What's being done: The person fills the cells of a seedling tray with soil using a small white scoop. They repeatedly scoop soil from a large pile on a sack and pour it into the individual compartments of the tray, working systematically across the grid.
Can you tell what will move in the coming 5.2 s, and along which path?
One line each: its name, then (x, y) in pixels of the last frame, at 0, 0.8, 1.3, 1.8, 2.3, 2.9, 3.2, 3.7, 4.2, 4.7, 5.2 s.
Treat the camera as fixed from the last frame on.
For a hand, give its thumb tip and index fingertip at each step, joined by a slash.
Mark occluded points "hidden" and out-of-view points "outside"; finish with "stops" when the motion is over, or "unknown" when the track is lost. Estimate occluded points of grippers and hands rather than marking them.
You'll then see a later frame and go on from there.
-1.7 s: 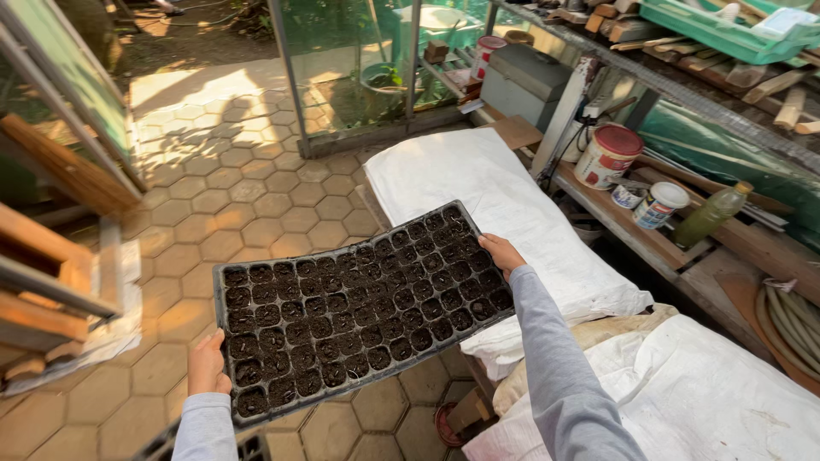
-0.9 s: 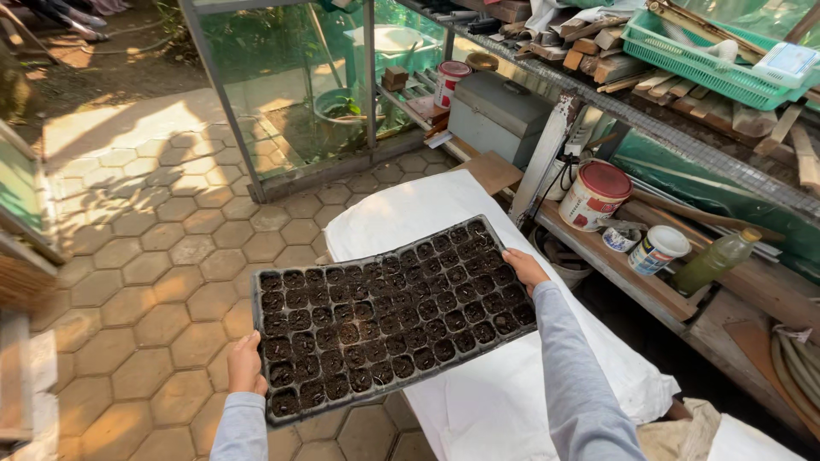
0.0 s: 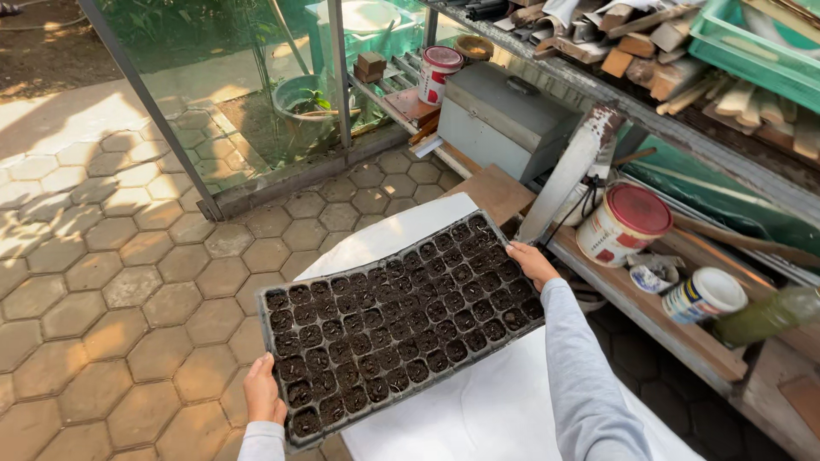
soil-filled black seedling tray: (402, 328) (402, 306) (400, 316) (400, 318) (427, 310) stops
left hand: (269, 352)/(273, 347) (286, 334)/(292, 330) (288, 345)/(295, 346) (293, 344)/(293, 353) (352, 325)/(331, 308) (355, 347)/(328, 327) (295, 383)/(259, 368) outside outside outside unknown
right hand: (505, 244)/(504, 241) (485, 231)/(484, 231) (483, 242)/(483, 243) (488, 243)/(489, 242) (479, 271)/(489, 253) (387, 313)/(392, 289) (314, 355)/(315, 324) (189, 456)/(175, 420) outside outside unknown

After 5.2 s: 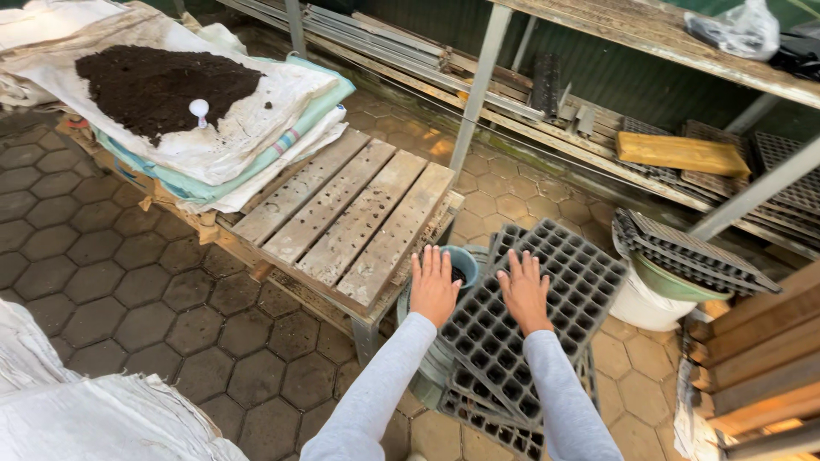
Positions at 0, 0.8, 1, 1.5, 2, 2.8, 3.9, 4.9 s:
empty black seedling tray: (538, 314) (538, 314) (538, 314) (538, 314) (538, 314) (549, 309) (536, 289) (377, 228)
left hand: (459, 282)/(443, 252) (431, 223)/(422, 198) (462, 225)/(460, 200) (508, 241)/(519, 218) (531, 269)/(552, 253) (525, 272)/(549, 252) (499, 236)/(499, 234) (330, 227)/(327, 225)
right hand: (501, 274)/(513, 252) (457, 220)/(469, 201) (494, 228)/(512, 213) (553, 276)/(582, 271) (564, 353)/(594, 362) (567, 396)/(581, 405) (582, 338)/(589, 343) (447, 202)/(450, 199)

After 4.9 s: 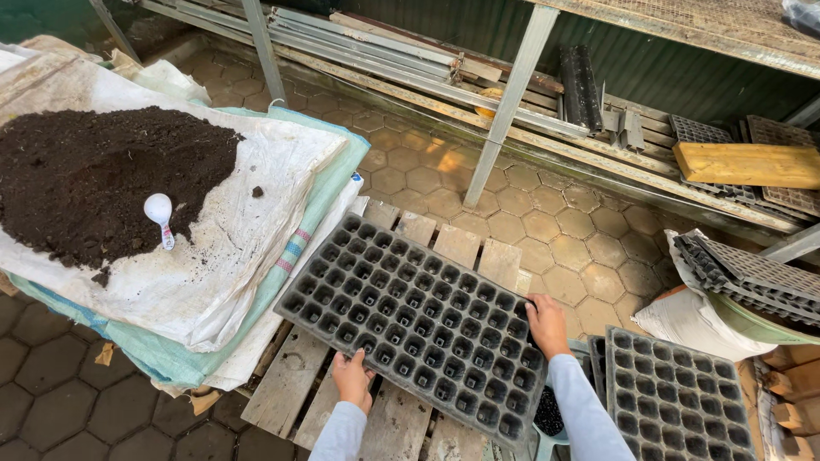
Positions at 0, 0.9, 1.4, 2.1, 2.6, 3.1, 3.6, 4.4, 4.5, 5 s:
empty black seedling tray: (416, 323) (417, 336) (418, 334) (448, 301) stops
small white plastic scoop: (160, 215) (160, 215) (160, 215) (160, 215) (160, 215) (160, 215) (160, 215) (177, 205) (177, 189) (147, 173)
left hand: (362, 350)/(356, 346) (374, 366)/(366, 364) (373, 366)/(354, 365) (392, 349)/(376, 323) (377, 363)/(376, 325) (363, 351)/(376, 329) (323, 319)/(327, 290) (144, 215)/(129, 190) (132, 207)/(110, 184) (148, 188)/(134, 170)
right hand: (527, 303)/(528, 296) (521, 299)/(520, 292) (520, 300)/(519, 293) (451, 334)/(460, 306) (411, 339)/(423, 309) (404, 322)/(419, 301) (349, 290)/(360, 271) (205, 225)/(209, 217) (205, 212)/(207, 208) (171, 195)/(174, 185)

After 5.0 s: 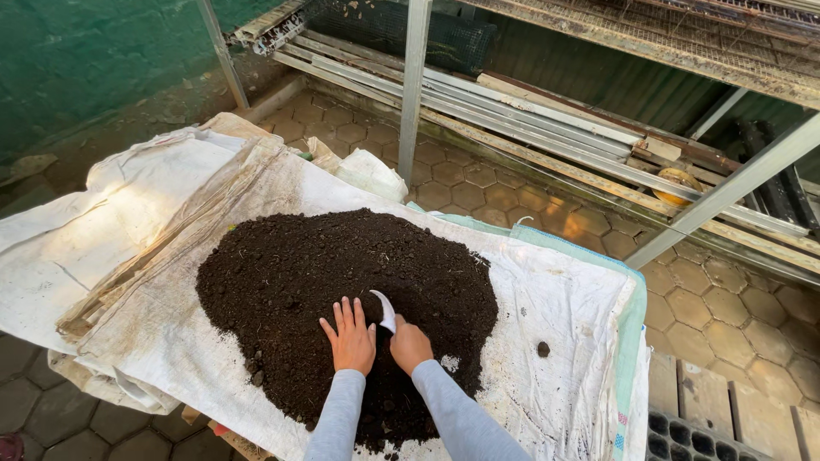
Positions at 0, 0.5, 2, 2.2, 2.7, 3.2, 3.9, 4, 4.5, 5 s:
small white plastic scoop: (384, 312) (422, 341) (698, 447) (698, 445) (701, 438) (698, 433) (694, 424) (697, 424) (704, 432) (697, 405)
left hand: (372, 324)/(355, 299) (391, 326)/(385, 306) (643, 419)/(637, 414) (643, 421)/(636, 413) (641, 418)/(635, 412) (640, 416)/(633, 413) (629, 415)/(626, 410) (629, 414)/(624, 410) (630, 416)/(625, 412) (631, 398)/(626, 381)
right hand: (397, 333)/(395, 316) (431, 366)/(421, 361) outside (717, 457)/outside (720, 450)/(724, 460) (716, 440)/(712, 438) (707, 436)/(704, 432) (709, 438)/(707, 433) (715, 447)/(711, 435) (709, 436)/(684, 407)

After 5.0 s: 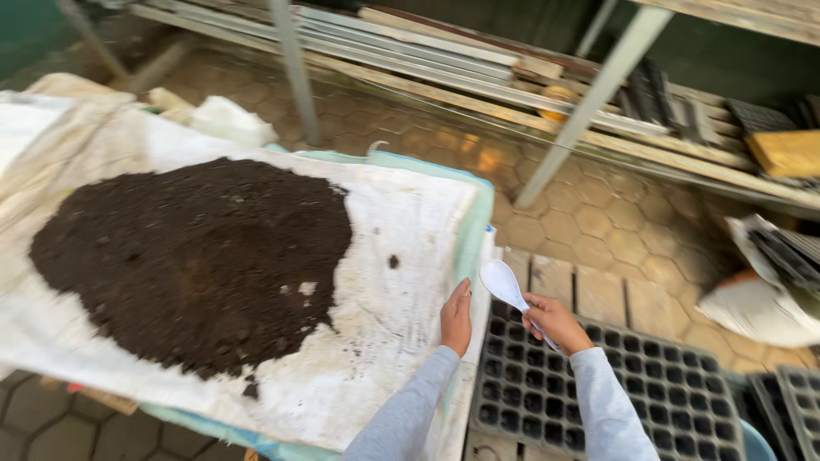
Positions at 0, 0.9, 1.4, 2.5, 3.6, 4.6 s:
small white plastic scoop: (506, 288) (272, 290) (289, 294) (531, 345) (520, 337) (520, 333)
left hand: (463, 293)/(466, 281) (264, 310)/(241, 295) (254, 296)/(248, 281) (493, 341)/(495, 333) (494, 340)/(494, 332) (490, 332)/(489, 325)
right hand: (524, 314)/(511, 295) (289, 299)/(292, 295) (311, 306)/(301, 299) (555, 359)/(545, 355) (544, 340)/(552, 347) (546, 340)/(544, 337)

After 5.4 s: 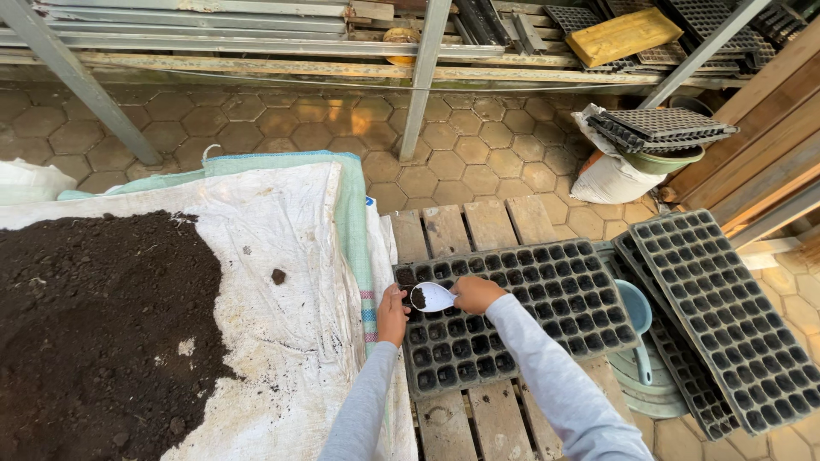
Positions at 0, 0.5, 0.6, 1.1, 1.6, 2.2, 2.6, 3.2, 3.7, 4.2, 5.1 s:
small white plastic scoop: (433, 297) (376, 265) (330, 263) (106, 331) (125, 356) (326, 317) (439, 314) (425, 310) (424, 307) (419, 305) (437, 290)
left hand: (395, 290)/(397, 283) (332, 284)/(332, 267) (278, 289)/(268, 271) (88, 390)/(45, 405) (114, 378)/(67, 384) (289, 333)/(282, 307) (404, 333)/(400, 316) (405, 330)/(403, 317) (400, 324)/(402, 314) (399, 324)/(400, 315) (390, 324)/(393, 313)
right hand: (458, 303)/(451, 295) (409, 272)/(391, 264) (362, 268)/(345, 259) (144, 323)/(126, 311) (158, 354)/(147, 344) (361, 326)/(341, 312) (467, 315)/(452, 312) (450, 309)/(453, 305) (447, 303)/(449, 298) (445, 303)/(446, 301) (468, 295)/(450, 287)

